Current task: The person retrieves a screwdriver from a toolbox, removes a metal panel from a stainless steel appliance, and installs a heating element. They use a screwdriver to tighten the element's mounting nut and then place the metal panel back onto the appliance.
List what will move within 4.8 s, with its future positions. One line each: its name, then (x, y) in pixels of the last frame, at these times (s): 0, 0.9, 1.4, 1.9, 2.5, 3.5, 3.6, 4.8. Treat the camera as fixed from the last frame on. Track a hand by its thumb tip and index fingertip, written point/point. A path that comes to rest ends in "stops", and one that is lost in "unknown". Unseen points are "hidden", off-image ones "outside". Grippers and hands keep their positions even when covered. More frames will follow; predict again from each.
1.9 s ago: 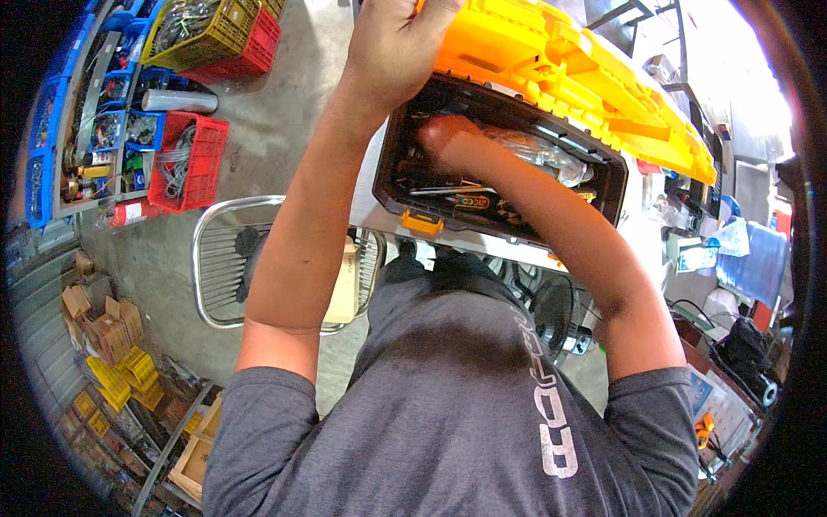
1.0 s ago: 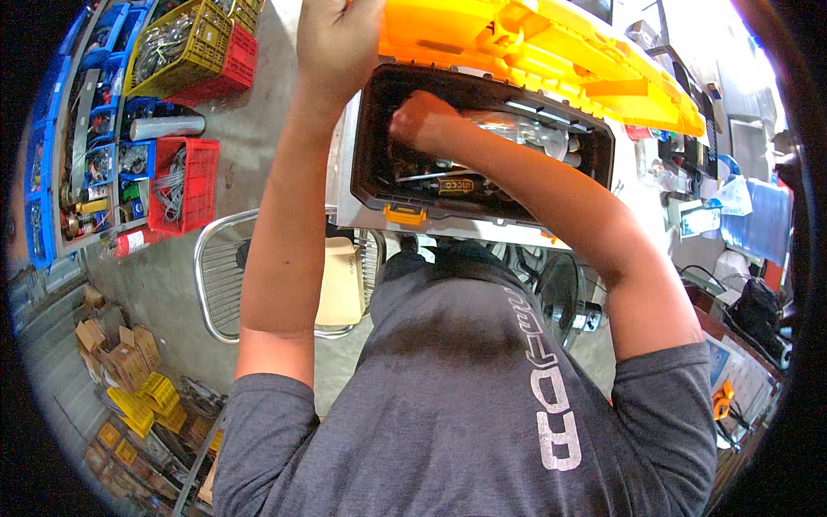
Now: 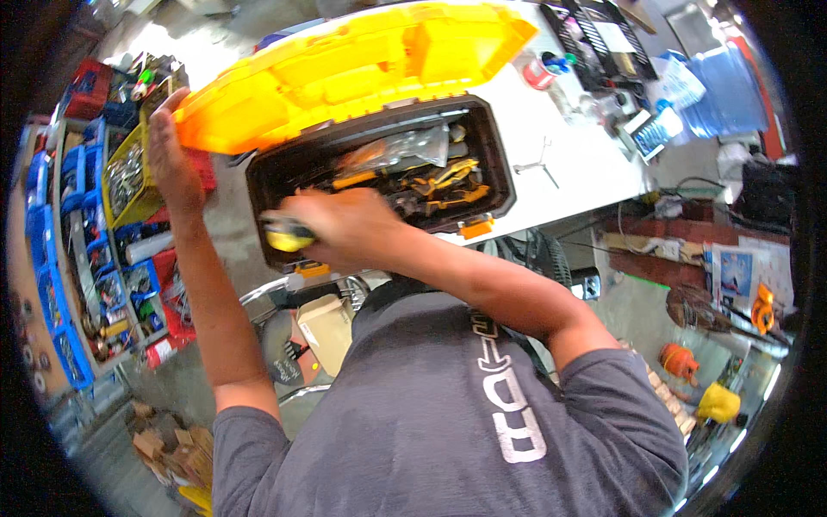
yellow toolbox lid: (351, 71) (354, 75) (364, 65) (367, 63) (359, 71) (363, 155) (363, 156) (326, 115)
yellow and black screwdriver: (289, 233) (509, 113) hidden hidden hidden hidden hidden hidden
black tool tray with scissors: hidden hidden hidden hidden hidden (289, 79) (289, 79) (113, 149)
clear plastic bag of orange tools: (394, 151) (394, 151) (372, 155) (362, 156) (344, 172) stops
left hand: (159, 116)/(183, 92) (156, 119)/(180, 95) (161, 119)/(186, 93) (167, 115)/(190, 95) (162, 129)/(187, 103) (182, 211)/(204, 183) (175, 212)/(206, 188) (87, 189)/(84, 171)
right hand: (302, 249)/(289, 215) (524, 127)/(535, 127) (410, 170)/(404, 138) (395, 156)/(393, 147) (431, 208)/(424, 171) (459, 184)/(468, 133) (469, 176)/(471, 130) (465, 96)/(457, 48)

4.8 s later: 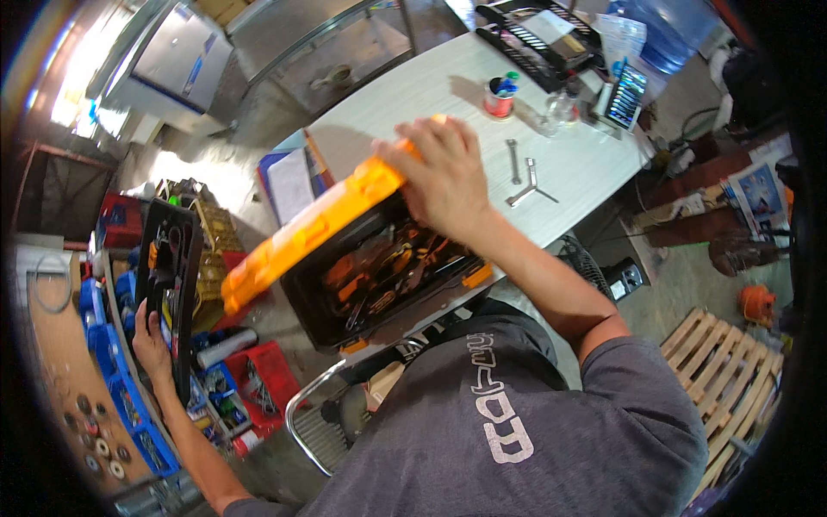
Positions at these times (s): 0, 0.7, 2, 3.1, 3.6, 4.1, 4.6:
yellow toolbox lid: (329, 217) (318, 185) (380, 255) (376, 262) stops
yellow and black screwdriver: hidden hidden hidden (456, 164) (524, 309) (450, 495) outside
black tool tray with scissors: (168, 284) (350, 307) hidden hidden hidden hidden hidden
Y-shaped socket wrench: (532, 187) (532, 187) (532, 187) (519, 184) (524, 184) (481, 373) (428, 507)
left hand: (153, 314)/(146, 301) (335, 337)/(323, 308) (413, 436)/(402, 426) (468, 175)/(455, 174) (535, 326)/(519, 311) (451, 490)/(457, 485) outside
right hand: (410, 175)/(379, 145) (387, 117)/(356, 97) (496, 201)/(494, 169) (505, 166)/(516, 162) (509, 160)/(516, 155) (459, 351)/(457, 354) (403, 513)/(413, 515)

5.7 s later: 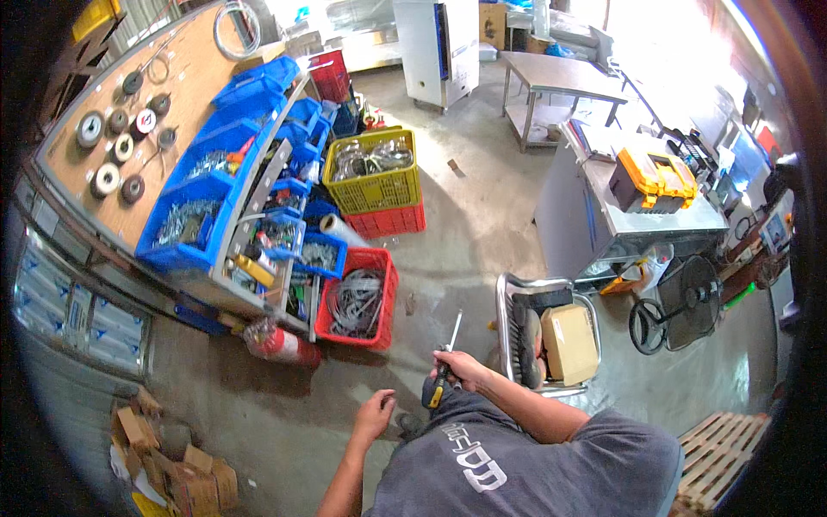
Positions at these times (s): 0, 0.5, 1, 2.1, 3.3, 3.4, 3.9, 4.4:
yellow and black screwdriver: (441, 377) (466, 264) (499, 170) (539, 83) (532, 73) stops
Y-shaped socket wrench: (455, 380) (480, 272) (510, 181) (544, 84) (565, 94) (560, 85) (556, 79) (556, 79)
stainless steel appliance door: (463, 52) (463, 52) (463, 52) (463, 52) (494, 48) (496, 45) (502, 37) (500, 38)
stainless steel appliance cabinet: (433, 52) (433, 52) (433, 52) (433, 52) (433, 52) (433, 52) (431, 38) (427, 34)
left hand: (394, 402)/(391, 393) (424, 267)/(426, 264) (453, 180)/(455, 182) (455, 54)/(453, 53) (496, 39)/(491, 34) (482, 28)/(479, 24) (436, 1)/outside outside
right hand: (435, 352)/(435, 364) (471, 238)/(465, 249) (509, 164)/(505, 167) (545, 81)/(544, 84) (568, 96)/(574, 98) (566, 85)/(572, 87) (504, 13)/(511, 11) (506, 17)/(516, 16)

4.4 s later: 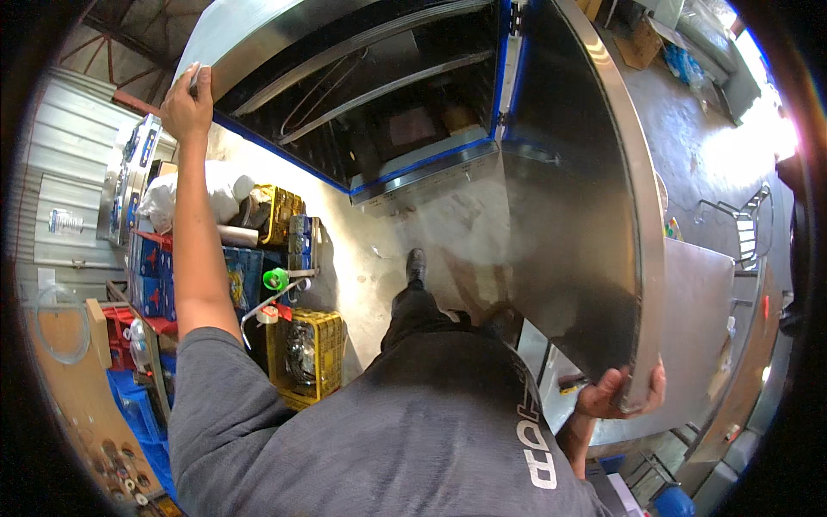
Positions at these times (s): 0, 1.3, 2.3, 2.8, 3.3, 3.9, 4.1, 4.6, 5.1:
stainless steel appliance door: (588, 207) (591, 214) (578, 182) stops
stainless steel appliance cabinet: (362, 90) (360, 66) stops
looped metal heating element: (320, 93) (335, 132) (596, 420) (662, 332) hidden hidden hidden hidden hidden
large steel tray: (349, 45) (349, 45) (349, 45) (349, 45) (349, 45) (336, 53) (341, 62) (349, 97) (358, 114)
left hand: (207, 68)/(194, 63) (308, 157)/(309, 138) (569, 422)/(606, 418) (459, 310)/(460, 293) (311, 120)/(305, 115) (344, 111)/(341, 101) (343, 126)/(343, 117) (359, 199)/(362, 183) (351, 168)/(343, 134)
right hand: (615, 376)/(661, 373) (641, 362)/(656, 382) (597, 446)/(597, 442) (652, 362)/(649, 355) (610, 397)/(609, 399) (456, 88)/(465, 94) (450, 79)/(451, 85) (476, 153)/(477, 155) (478, 164)/(476, 163)

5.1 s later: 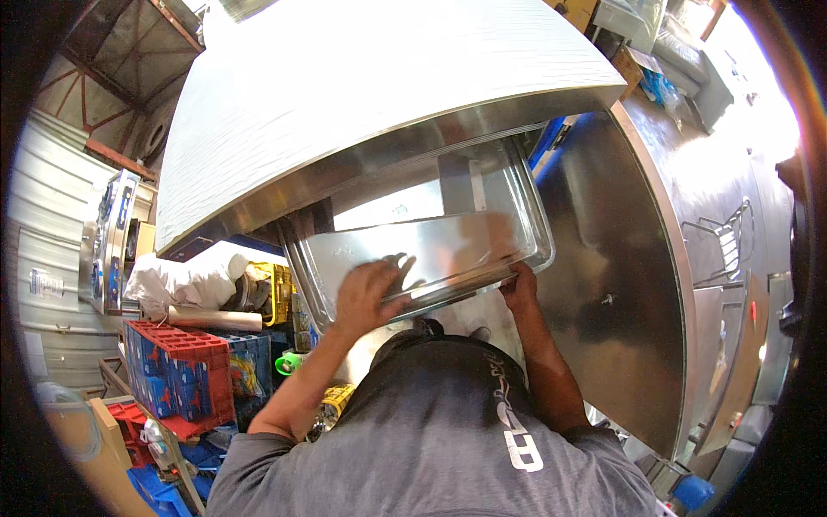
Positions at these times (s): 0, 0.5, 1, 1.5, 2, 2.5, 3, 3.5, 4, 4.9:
large steel tray: (416, 246) (426, 244) (457, 212) (393, 161) (388, 154) stops
stainless steel box tank: (394, 196) (418, 217) (396, 316) (337, 329) (387, 331) (507, 466) (641, 475) (634, 388) (626, 418) (626, 418)
metal panel with round holes: hidden hidden hidden hidden hidden hidden hidden hidden (367, 192) (345, 175)
left hand: (409, 301)/(398, 266) (411, 259)/(416, 196) (335, 397)/(311, 297) (300, 397)/(268, 323) (349, 369)/(361, 317) (451, 490)/(500, 456) (633, 460)/(656, 423) (644, 374)/(650, 344) (473, 362)/(471, 343) (345, 188)/(341, 184)
right hand: (512, 262)/(508, 259) (515, 267)/(508, 260) (516, 258)/(507, 247) (467, 181)/(468, 168) (523, 395)/(531, 383) (518, 448)/(523, 436) (506, 500)/(510, 494) (440, 507)/(442, 503) (497, 482)/(496, 480) (507, 431)/(508, 426)

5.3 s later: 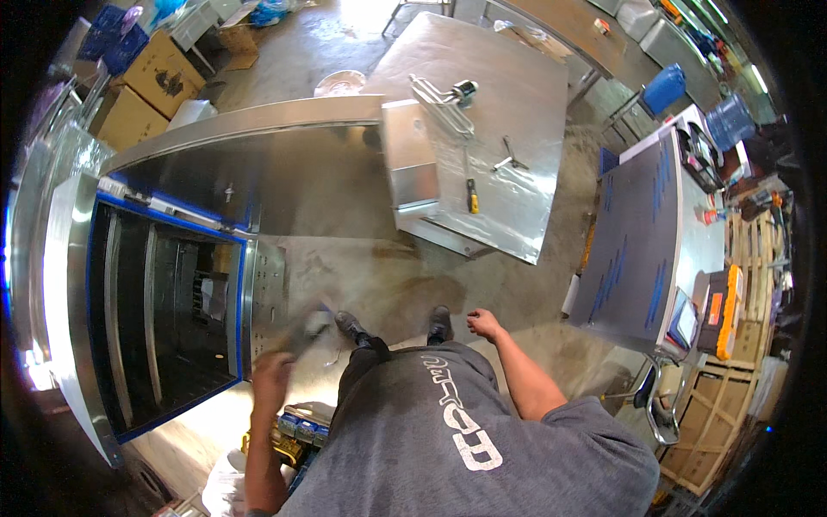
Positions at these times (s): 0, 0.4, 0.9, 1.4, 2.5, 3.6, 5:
metal panel with round holes: (300, 336) (522, 240) (510, 206) (510, 206) (510, 206) (510, 206) hidden
small cardboard box: (221, 257) (221, 257) (221, 257) (221, 257) (221, 255) (494, 166) hidden
left hand: (286, 365)/(286, 356) (502, 251)/(506, 248) (430, 342)/(427, 334) (242, 307)/(236, 302) (232, 269)/(210, 252) (484, 202)/(475, 145) (223, 316)/(214, 317)
right hand: (465, 318)/(466, 314) (523, 359)/(522, 358) (509, 368)/(508, 369) (422, 339)/(424, 336) (424, 380)/(426, 377) (503, 407)/(501, 406) (422, 374)/(439, 354)

